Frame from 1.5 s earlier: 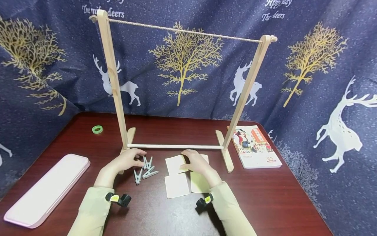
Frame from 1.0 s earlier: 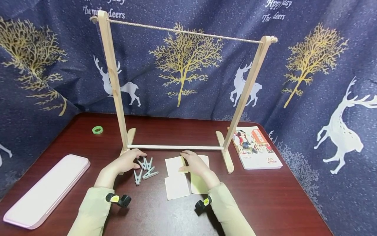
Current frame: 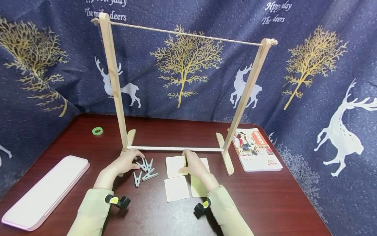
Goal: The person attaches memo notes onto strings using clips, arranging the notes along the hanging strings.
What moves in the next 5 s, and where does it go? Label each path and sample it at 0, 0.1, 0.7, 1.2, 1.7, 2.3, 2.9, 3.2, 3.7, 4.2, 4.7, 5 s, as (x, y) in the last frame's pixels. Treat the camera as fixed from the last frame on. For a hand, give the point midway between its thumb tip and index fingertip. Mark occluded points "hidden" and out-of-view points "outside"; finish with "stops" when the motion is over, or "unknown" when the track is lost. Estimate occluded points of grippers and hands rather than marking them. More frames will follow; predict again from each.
yellow memo note: (176, 167) (176, 166) (176, 161) (178, 159) (178, 157) (179, 153) (173, 143) (167, 130) (155, 103) (144, 77) (135, 57) (131, 48)
gray plastic clothespin: (142, 167) (142, 167) (142, 167) (143, 164) (148, 161) (151, 159) (148, 142) (141, 120) (142, 102) (133, 65) (125, 21) (123, 5)
left hand: (141, 164) (140, 164) (140, 164) (139, 162) (143, 157) (149, 156) (148, 138) (141, 115) (143, 97) (134, 59) (125, 13) outside
right hand: (180, 164) (179, 163) (179, 161) (180, 159) (181, 156) (184, 155) (178, 144) (171, 131) (157, 105) (148, 78) (141, 60) (138, 52)

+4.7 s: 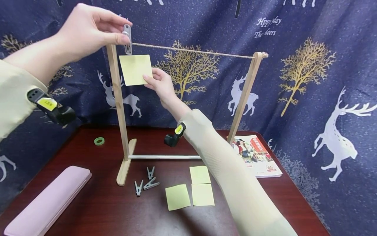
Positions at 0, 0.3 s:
yellow memo note: (136, 69) (133, 62)
gray plastic clothespin: (128, 39) (126, 25)
left hand: (128, 32) (124, 14)
right hand: (142, 72) (139, 65)

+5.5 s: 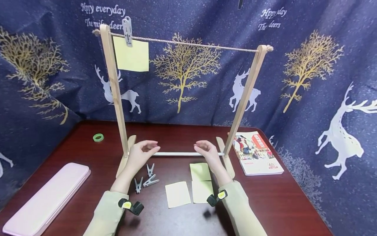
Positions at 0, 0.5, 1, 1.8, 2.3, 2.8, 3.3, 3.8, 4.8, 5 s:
gray plastic clothespin: (150, 170) (150, 170) (150, 170) (150, 170) (152, 171) (152, 170) (152, 169) (152, 165) (151, 161) (152, 161)
left hand: (157, 145) (154, 154) (152, 159) (147, 167) (148, 169) (150, 167) (153, 166) (153, 168) (153, 162) (153, 162)
right hand: (195, 145) (198, 150) (200, 153) (202, 164) (201, 170) (202, 171) (202, 171) (202, 171) (202, 167) (201, 166)

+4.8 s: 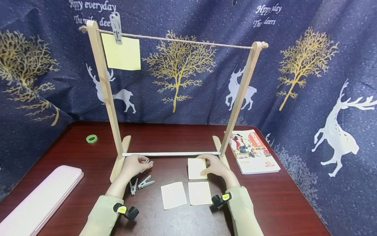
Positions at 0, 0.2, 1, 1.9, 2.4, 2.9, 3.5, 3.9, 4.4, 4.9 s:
yellow memo note: (197, 168) (197, 168) (195, 166) (192, 166) (190, 166) (187, 162) (180, 153) (176, 141) (167, 119) (164, 90)
gray plastic clothespin: (146, 162) (146, 162) (147, 165) (147, 163) (152, 158) (152, 150) (150, 134) (147, 115) (150, 86) (149, 61)
left hand: (148, 163) (148, 162) (147, 161) (147, 159) (151, 154) (153, 146) (152, 132) (149, 111) (151, 79) (151, 49)
right hand: (198, 166) (198, 165) (198, 168) (193, 167) (191, 164) (188, 161) (182, 152) (177, 140) (169, 117) (167, 87)

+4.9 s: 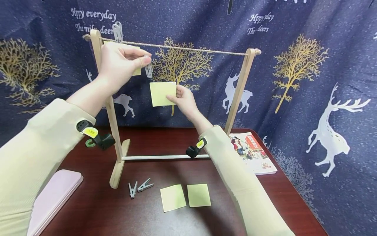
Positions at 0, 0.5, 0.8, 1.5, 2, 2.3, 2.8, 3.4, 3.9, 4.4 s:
yellow memo note: (163, 94) (161, 76) (158, 72) (158, 66) (157, 65) (157, 65) stops
gray plastic clothespin: (148, 67) (153, 41) (153, 32) (155, 38) (155, 43) stops
left hand: (150, 55) (155, 24) (154, 17) (157, 23) (157, 29) (156, 30) (156, 29) (155, 31) (143, 27) (144, 61)
right hand: (166, 91) (164, 74) (164, 68) (163, 64) (162, 62) (162, 61) (163, 63) (165, 72) (167, 80) (171, 96)

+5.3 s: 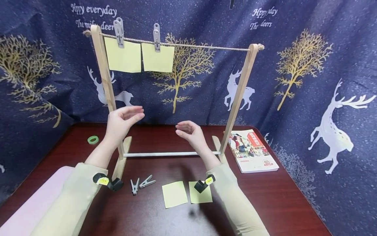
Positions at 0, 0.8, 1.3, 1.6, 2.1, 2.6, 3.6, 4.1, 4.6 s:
yellow memo note: (175, 194) (175, 194) (175, 194) (175, 194) (175, 194) (175, 194) (175, 190) (174, 186) (173, 182)
left hand: (141, 111) (142, 145) (144, 161) (144, 171) (142, 178) (141, 181) (139, 182) (138, 182) (134, 180)
right hand: (176, 128) (172, 154) (170, 170) (170, 179) (172, 188) (174, 191) (174, 189) (174, 185) (174, 179)

